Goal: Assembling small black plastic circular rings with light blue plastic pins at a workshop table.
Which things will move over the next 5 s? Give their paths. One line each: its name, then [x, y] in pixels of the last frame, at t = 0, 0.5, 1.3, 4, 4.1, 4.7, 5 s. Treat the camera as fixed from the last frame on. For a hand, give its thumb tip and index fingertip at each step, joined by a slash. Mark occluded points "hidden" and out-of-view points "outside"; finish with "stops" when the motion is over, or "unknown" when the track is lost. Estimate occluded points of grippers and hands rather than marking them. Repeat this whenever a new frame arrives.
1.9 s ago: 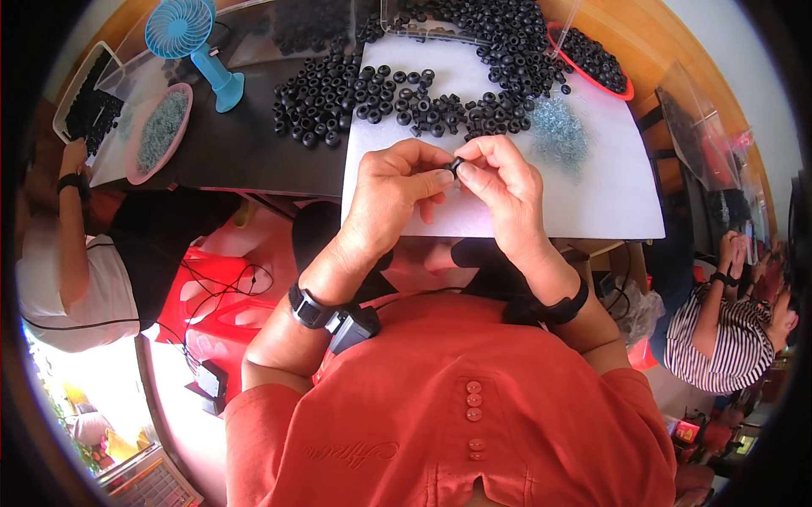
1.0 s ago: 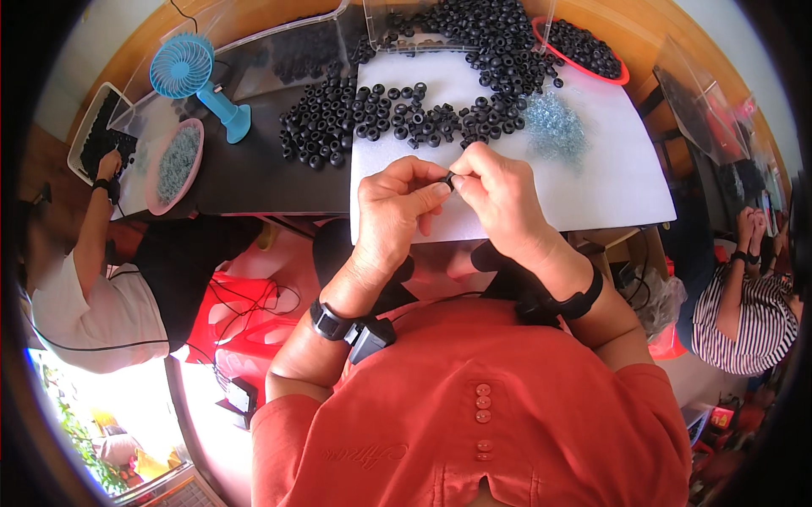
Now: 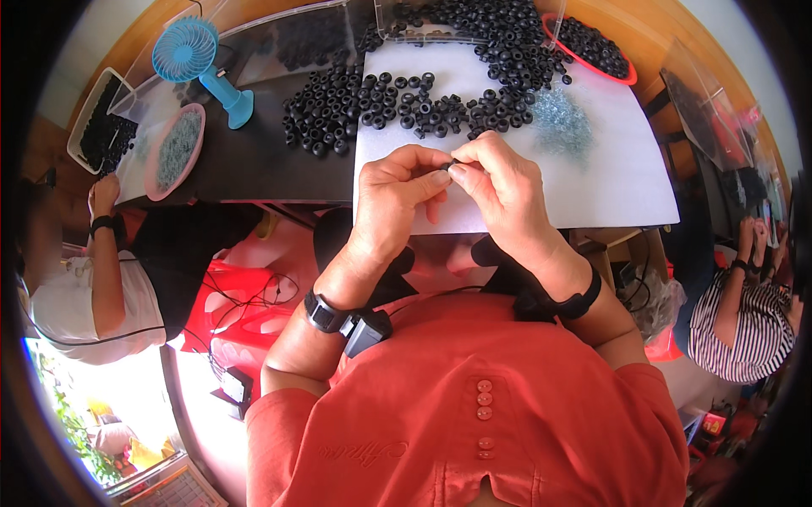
black plastic ring: [449, 166] [452, 170] [455, 174] [497, 133] [498, 133] [507, 133] [507, 133]
left hand: [444, 172]/[450, 165] [447, 176]/[451, 166] [447, 171]/[452, 161] [487, 153]/[496, 140] [488, 153]/[496, 140] [478, 152]/[488, 147] [460, 154]/[465, 147]
right hand: [456, 165]/[467, 164] [462, 173]/[470, 170] [446, 183]/[462, 177] [531, 175]/[541, 163] [529, 175]/[540, 163] [533, 174]/[543, 164] [538, 175]/[548, 168]

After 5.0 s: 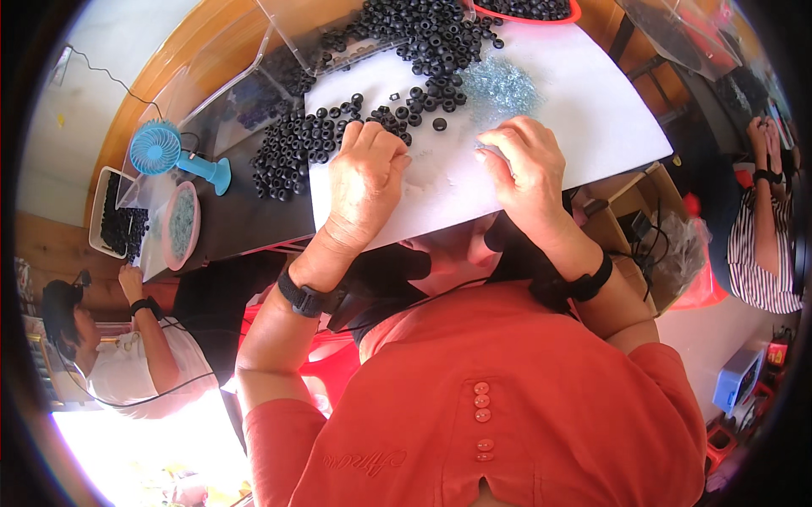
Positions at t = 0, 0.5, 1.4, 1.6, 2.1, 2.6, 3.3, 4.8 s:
black plastic ring: hidden hidden [405, 138] [403, 147] [398, 171] [406, 179] [406, 179] [371, 187]
light blue plastic pin: [481, 148] [481, 148] [449, 166] [448, 174] [449, 173] [448, 175] [460, 171] [407, 185]
left hand: [402, 160]/[402, 152] [406, 153]/[406, 148] [392, 149]/[390, 139] [396, 143]/[403, 129] [385, 181]/[386, 170] [366, 174]/[365, 160] [430, 131]/[437, 118] [369, 195]/[368, 180]
right hand: [485, 154]/[489, 144] [491, 151]/[491, 144] [453, 171]/[461, 162] [454, 174]/[461, 165] [455, 177]/[461, 169] [455, 178]/[461, 170] [469, 173]/[470, 164] [414, 189]/[418, 181]

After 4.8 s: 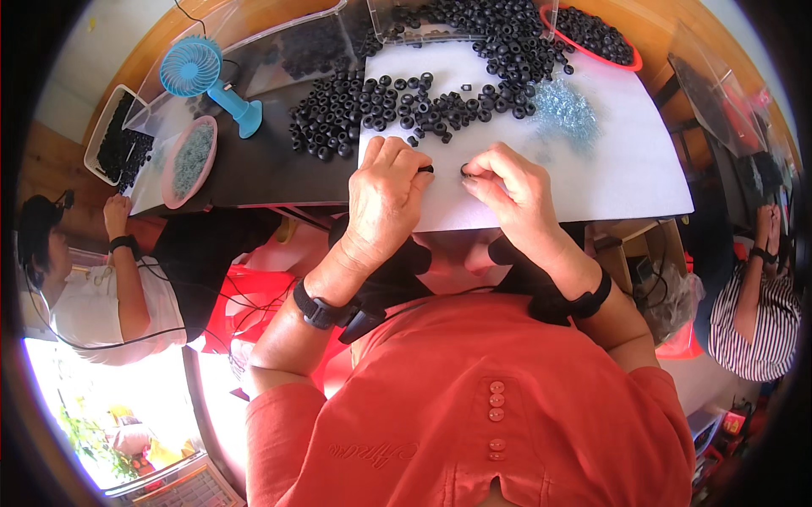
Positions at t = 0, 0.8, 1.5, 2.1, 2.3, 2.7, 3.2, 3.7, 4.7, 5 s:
black plastic ring: [426, 169] [443, 180] [434, 169] [415, 150] [418, 154] [414, 154] [415, 154] [418, 157] [430, 154] [427, 153]
small black plastic cap: hidden hidden hidden [448, 137] [451, 136] [446, 158] [445, 156] [445, 155] [447, 163] [455, 151]
left hand: [419, 177]/[425, 162] [441, 187]/[445, 171] [429, 170]/[436, 162] [415, 158]/[418, 146] [418, 161]/[421, 148] [416, 161]/[418, 148] [417, 163]/[418, 148] [417, 165]/[419, 152] [428, 164]/[429, 146] [425, 159]/[425, 145]
right hand: [470, 183]/[477, 176] [459, 183]/[466, 179] [452, 214]/[436, 161] [471, 149]/[475, 138] [461, 144]/[467, 137] [464, 163]/[463, 155] [457, 166]/[456, 160] [457, 162]/[457, 159] [455, 165]/[457, 162] [457, 157]/[463, 150]

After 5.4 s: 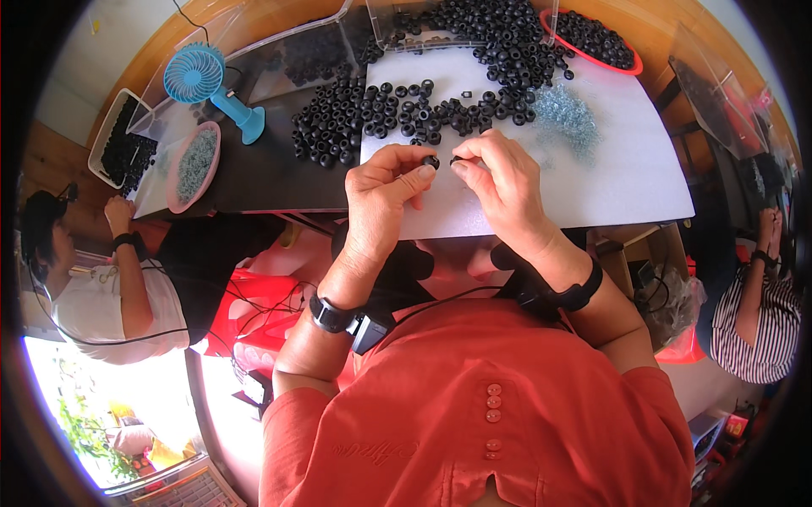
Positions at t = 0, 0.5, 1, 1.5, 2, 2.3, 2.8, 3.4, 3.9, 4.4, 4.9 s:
right hand: [458, 164]/[467, 158] [455, 167]/[464, 162] [452, 174]/[459, 167] [452, 174]/[460, 169] [450, 175]/[460, 170] [450, 175]/[460, 170] [452, 176]/[458, 169] [450, 176]/[459, 171] [442, 163]/[449, 159] [446, 157]/[447, 155] [452, 156]/[458, 159]

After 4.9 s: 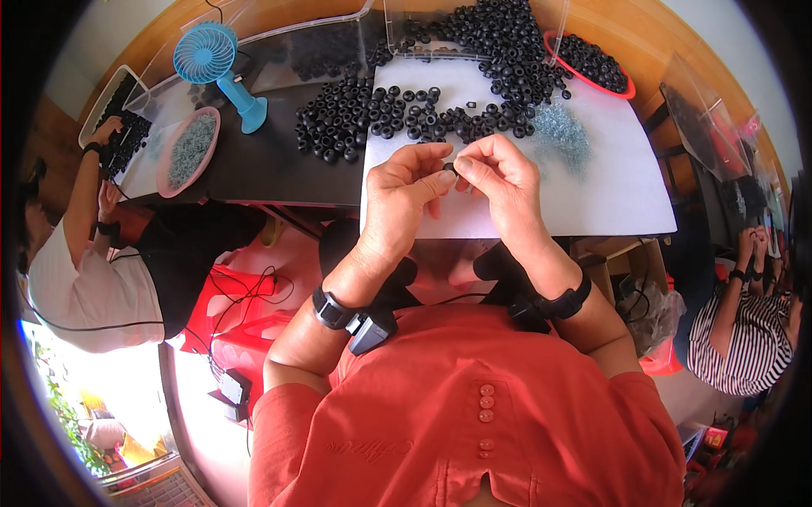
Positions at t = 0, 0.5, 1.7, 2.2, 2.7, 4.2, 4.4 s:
left hand: [448, 174]/[450, 159] [455, 184]/[459, 173] [450, 183]/[449, 174] [450, 189]/[451, 178] [453, 188]/[456, 178] [448, 186]/[449, 176] [447, 188]/[449, 177]
right hand: [458, 161]/[463, 165] [456, 160]/[463, 167] [458, 166]/[467, 171] [458, 170]/[468, 176] [460, 173]/[469, 176] [459, 177]/[465, 175] [465, 180]/[467, 176]

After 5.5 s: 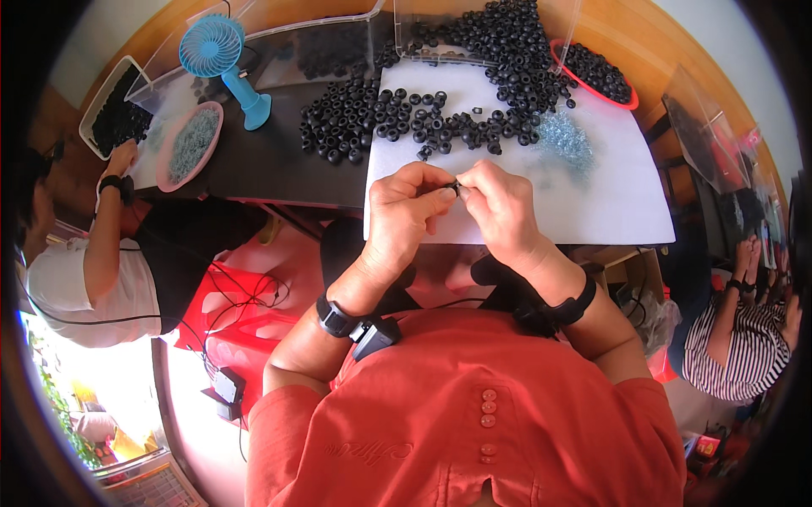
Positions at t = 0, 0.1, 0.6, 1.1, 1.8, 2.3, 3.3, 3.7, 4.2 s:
left hand: [450, 193]/[451, 184] [449, 192]/[450, 183] [445, 185]/[446, 176] [458, 183]/[457, 198] [450, 188]/[455, 200] [442, 196]/[438, 191] [459, 201]/[462, 186] [459, 198]/[462, 188] [459, 198]/[456, 191]
right hand: [465, 189]/[468, 184] [464, 189]/[467, 183] [446, 194]/[460, 186] [451, 192]/[474, 182] [444, 199]/[471, 187] [456, 208]/[468, 189] [465, 191]/[467, 183] [474, 190]/[474, 185] [479, 187]/[477, 182]

